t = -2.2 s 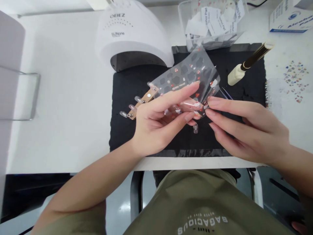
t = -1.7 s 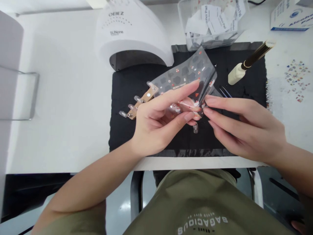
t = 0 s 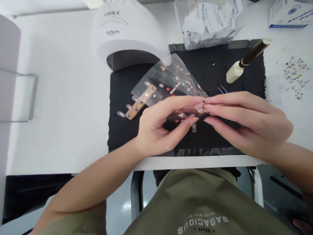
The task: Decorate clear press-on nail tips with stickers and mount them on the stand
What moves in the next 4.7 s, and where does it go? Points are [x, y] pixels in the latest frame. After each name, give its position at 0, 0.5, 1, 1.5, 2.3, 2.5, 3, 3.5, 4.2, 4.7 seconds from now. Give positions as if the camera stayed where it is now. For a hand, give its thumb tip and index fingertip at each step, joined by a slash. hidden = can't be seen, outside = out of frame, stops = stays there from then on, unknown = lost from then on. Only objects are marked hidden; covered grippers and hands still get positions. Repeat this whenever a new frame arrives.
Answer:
clear nail sticker sheet: [169, 86] [179, 84] [177, 88] [177, 76] [187, 85] [184, 78] [174, 84] [179, 86] [193, 75] [186, 100]
purple tweezers: [224, 90] [224, 90] [223, 101] [232, 100] [228, 121] [227, 118] [235, 127] hidden hidden hidden
left hand: [196, 120]/[211, 102] [195, 113]/[202, 92] [191, 108]/[197, 101] [190, 110]/[197, 85] [195, 117]/[207, 94] [198, 122]/[211, 96] [197, 127]/[213, 119] [199, 130]/[212, 130] [195, 129]/[199, 106] [200, 134]/[200, 90]
right hand: [208, 117]/[197, 117] [218, 104]/[210, 95] [229, 104]/[218, 95] [229, 100]/[223, 98] [208, 113]/[202, 108] [209, 111]/[201, 105] [213, 111]/[198, 109] [217, 108]/[200, 103] [232, 105]/[230, 99] [219, 111]/[207, 113]

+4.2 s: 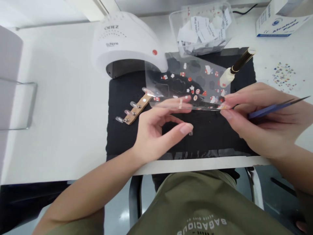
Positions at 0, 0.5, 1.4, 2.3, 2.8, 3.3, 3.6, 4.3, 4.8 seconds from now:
clear nail sticker sheet: [186, 83] [180, 106] [177, 119] [183, 130] [180, 125] [196, 92] [192, 119] [195, 116] [184, 115]
purple tweezers: [271, 109] [246, 117] [237, 127] [241, 130] [243, 133] [248, 127] [241, 131] [244, 142] [241, 153]
left hand: [190, 132]/[193, 110] [194, 137]/[192, 97] [197, 138]/[196, 100] [193, 133]/[203, 128] [196, 135]/[202, 122] unknown
right hand: [223, 109]/[219, 105] [212, 115]/[200, 117] [205, 122]/[198, 123] [210, 123]/[206, 127] [205, 125]/[202, 128] [210, 123]/[205, 111] [207, 128]/[199, 121] [202, 134]/[199, 139] [207, 127]/[209, 132]

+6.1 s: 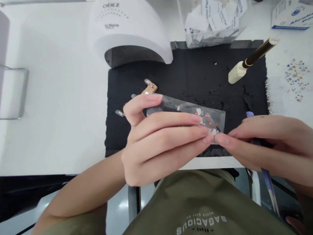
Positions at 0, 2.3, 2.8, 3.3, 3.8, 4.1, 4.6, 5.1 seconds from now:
clear nail sticker sheet: [190, 112] [196, 108] [196, 108] [195, 109] [195, 111] [197, 111] [196, 100] [194, 96]
purple tweezers: [265, 171] [250, 158] [248, 158] [245, 160] [243, 160] [243, 153] [242, 127] [237, 114]
right hand: [215, 141]/[249, 167] [219, 135]/[230, 154] [218, 135]/[232, 153] [226, 141]/[217, 138] [201, 143]/[205, 138] [223, 139]/[215, 145] [216, 124]/[215, 112] [224, 116]/[220, 111]

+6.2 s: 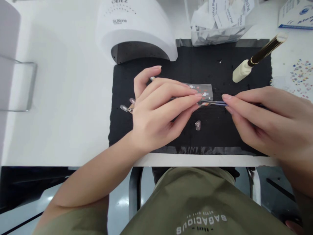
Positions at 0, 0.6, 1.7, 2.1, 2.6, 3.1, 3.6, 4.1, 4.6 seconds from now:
clear nail sticker sheet: [197, 91] [197, 91] [198, 90] [197, 90] [197, 91] [197, 90] [193, 89] [185, 91] [185, 93]
small orange nail sticker: [205, 104] [206, 104] hidden hidden hidden hidden hidden [209, 98] [209, 99]
left hand: [194, 103]/[201, 100] [194, 106]/[204, 100] [193, 103]/[203, 104] [191, 105]/[204, 107] [191, 105]/[205, 107] [191, 105]/[203, 104] [192, 101]/[201, 99] [191, 110]/[196, 106] [194, 124]/[194, 123]
right hand: [233, 109]/[220, 103] [233, 107]/[224, 99] [230, 108]/[221, 105] [229, 109]/[220, 108] [231, 109]/[220, 108] [231, 106]/[221, 109] [237, 100]/[225, 103] [239, 98]/[225, 101] [239, 102]/[225, 99]

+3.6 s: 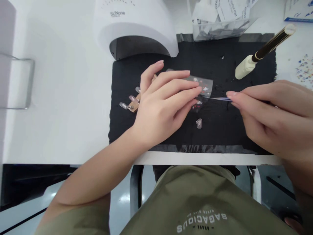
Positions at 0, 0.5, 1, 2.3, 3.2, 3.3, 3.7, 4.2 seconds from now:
clear nail sticker sheet: [195, 85] [185, 88] stops
clear press-on nail tip: [199, 123] [199, 123] [199, 122] [208, 122] [200, 123] stops
left hand: [193, 98]/[203, 96] [192, 107]/[197, 103] [195, 122]/[195, 121] [207, 121]/[208, 119] [197, 123]/[202, 124] [197, 123]/[201, 124] [197, 121]/[202, 122] [199, 123]/[203, 125]
right hand: [240, 97]/[228, 100] [242, 95]/[228, 98] [242, 99]/[228, 96] [243, 98]/[229, 93] [241, 101]/[229, 94] [241, 101]/[230, 95] [241, 101]/[230, 94] [239, 102]/[228, 96]

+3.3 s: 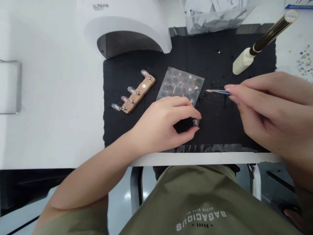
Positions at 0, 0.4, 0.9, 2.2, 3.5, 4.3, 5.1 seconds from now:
purple tweezers: [228, 93] [228, 93] [227, 93] [226, 93] [222, 94] [225, 92] [225, 94]
left hand: [193, 122]/[198, 124] [193, 121]/[199, 121] [195, 123]/[200, 124] [197, 125]/[191, 126] [197, 126]/[190, 130] [194, 129]/[195, 131] [194, 121]/[205, 111]
right hand: [239, 98]/[227, 92] [239, 98]/[226, 91] [236, 99]/[224, 93] [233, 100]/[222, 94] [232, 97]/[219, 97] [236, 95]/[223, 93] [235, 97]/[221, 97]

